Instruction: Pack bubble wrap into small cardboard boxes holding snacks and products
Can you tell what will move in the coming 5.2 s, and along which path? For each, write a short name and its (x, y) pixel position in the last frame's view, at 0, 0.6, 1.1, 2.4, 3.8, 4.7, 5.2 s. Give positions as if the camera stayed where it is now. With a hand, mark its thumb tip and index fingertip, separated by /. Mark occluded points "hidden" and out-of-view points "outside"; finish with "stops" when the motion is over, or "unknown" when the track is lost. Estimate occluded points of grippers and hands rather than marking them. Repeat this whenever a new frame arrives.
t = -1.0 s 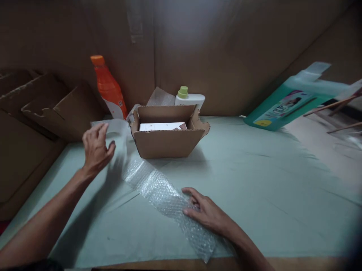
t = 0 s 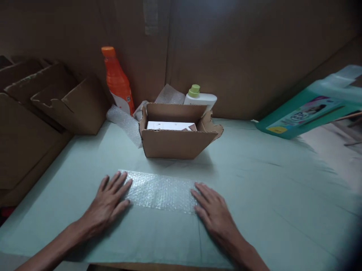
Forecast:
narrow bubble wrap strip: (161, 192) (169, 190) (164, 193) (170, 217) (171, 217) (178, 225) (216, 122)
left hand: (129, 197)/(134, 179) (147, 163)/(142, 144) (123, 195)/(124, 177) (158, 226)/(159, 197) (161, 227)/(166, 213) (173, 224)/(173, 207) (158, 141)/(166, 131)
right hand: (195, 201)/(190, 189) (194, 159)/(195, 155) (206, 199)/(201, 188) (190, 246)/(193, 212) (182, 239)/(177, 225) (192, 225)/(189, 213) (222, 116)/(223, 116)

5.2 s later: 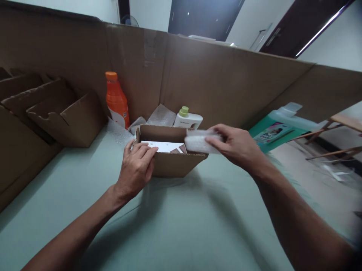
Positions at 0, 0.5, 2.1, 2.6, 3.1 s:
cardboard box holding a white carton: (169, 154) (168, 153) (188, 188) (243, 179) (292, 171)
narrow bubble wrap strip: (202, 142) (191, 146) (231, 206) hidden hidden
left hand: (152, 156)/(160, 147) (149, 158)/(157, 148) (163, 196)/(159, 180) (205, 192)/(200, 172) (197, 209)/(204, 201)
right hand: (206, 137)/(207, 136) (191, 146)/(193, 150) (217, 235)/(233, 191) unknown

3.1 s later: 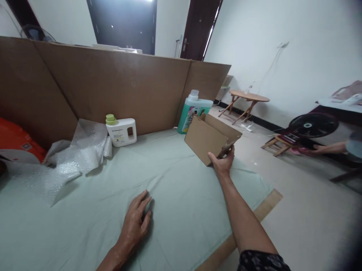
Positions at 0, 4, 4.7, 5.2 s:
cardboard box holding a white carton: (210, 139) hidden (172, 139) (172, 139)
left hand: (146, 210)/(151, 198) outside outside outside
right hand: (209, 152)/(231, 143) (94, 230)/(87, 227) (57, 233)/(52, 209) outside/(44, 218)

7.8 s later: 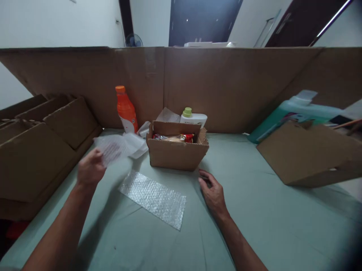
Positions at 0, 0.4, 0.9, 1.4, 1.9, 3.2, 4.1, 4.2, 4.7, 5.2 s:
medium bubble wrap sheet: (153, 198) (153, 198) (153, 198) (147, 195) (145, 193) (167, 220) (176, 206) (179, 206) (174, 204) (178, 229)
long bubble wrap strip: hidden (150, 243) outside (98, 217) (87, 218) stops
small bubble wrap piece: hidden (124, 163) (124, 163) (124, 163) (121, 160) (157, 203) (170, 205) (171, 205) (165, 202) (169, 213)
right hand: (198, 177)/(196, 171) outside/(152, 206) outside (155, 185)/(154, 187) (135, 157)/(133, 158) (192, 226)/(191, 217) (192, 214)/(192, 193) (204, 211)/(204, 192) (199, 204)/(195, 190) (197, 233)/(196, 219)

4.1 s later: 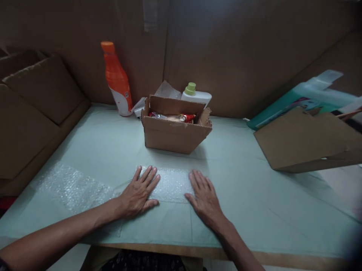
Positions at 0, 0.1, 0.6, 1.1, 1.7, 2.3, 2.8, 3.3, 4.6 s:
medium bubble wrap sheet: (170, 185) (173, 186) (169, 183) (171, 205) (174, 202) (171, 201) (167, 210) (168, 203) (170, 198)
small bubble wrap piece: (164, 184) (165, 184) (160, 182) (163, 192) (165, 185) (164, 185) (169, 192) (169, 186) (172, 185)
left hand: (158, 202)/(160, 177) (157, 199)/(159, 176) (141, 186)/(143, 171) (144, 174)/(146, 174) (150, 138)/(146, 124) (145, 170)/(141, 160) (157, 171)/(161, 166) (146, 252)/(158, 223) (158, 208)/(158, 186)
right hand: (185, 192)/(187, 174) (197, 190)/(199, 173) (193, 184)/(190, 171) (189, 210)/(188, 198) (187, 147)/(193, 138) (188, 193)/(191, 183) (180, 236)/(183, 211) (188, 229)/(174, 220) (177, 231)/(176, 214)

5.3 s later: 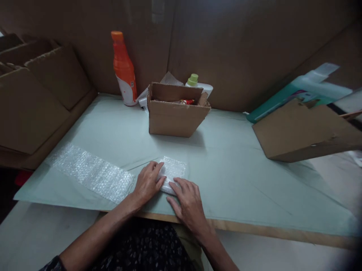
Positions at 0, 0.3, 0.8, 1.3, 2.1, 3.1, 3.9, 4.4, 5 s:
cardboard box holding a red snack pack: (176, 111) (176, 111) (176, 111) (178, 111) (179, 110) (177, 109) (176, 113) (150, 107) (176, 149)
medium bubble wrap sheet: (172, 176) (170, 175) (174, 181) (227, 120) (187, 102) (186, 116) (188, 110) (172, 110) (195, 151)
small bubble wrap piece: (174, 169) (170, 173) (174, 179) (226, 116) (186, 101) (186, 116) (188, 111) (171, 111) (195, 151)
left hand: (162, 176)/(163, 164) (158, 179)/(156, 171) (170, 170)/(165, 158) (160, 120)/(165, 120) (160, 119)/(165, 117) (161, 116)/(166, 115) (160, 120)/(149, 102) (143, 124)/(135, 119) (155, 174)/(146, 157)
right hand: (171, 191)/(168, 182) (171, 181)/(170, 175) (181, 180)/(178, 175) (228, 121)/(229, 116) (193, 100)/(187, 99) (196, 115)/(190, 113) (206, 121)/(209, 109) (180, 131)/(184, 113) (201, 157)/(200, 145)

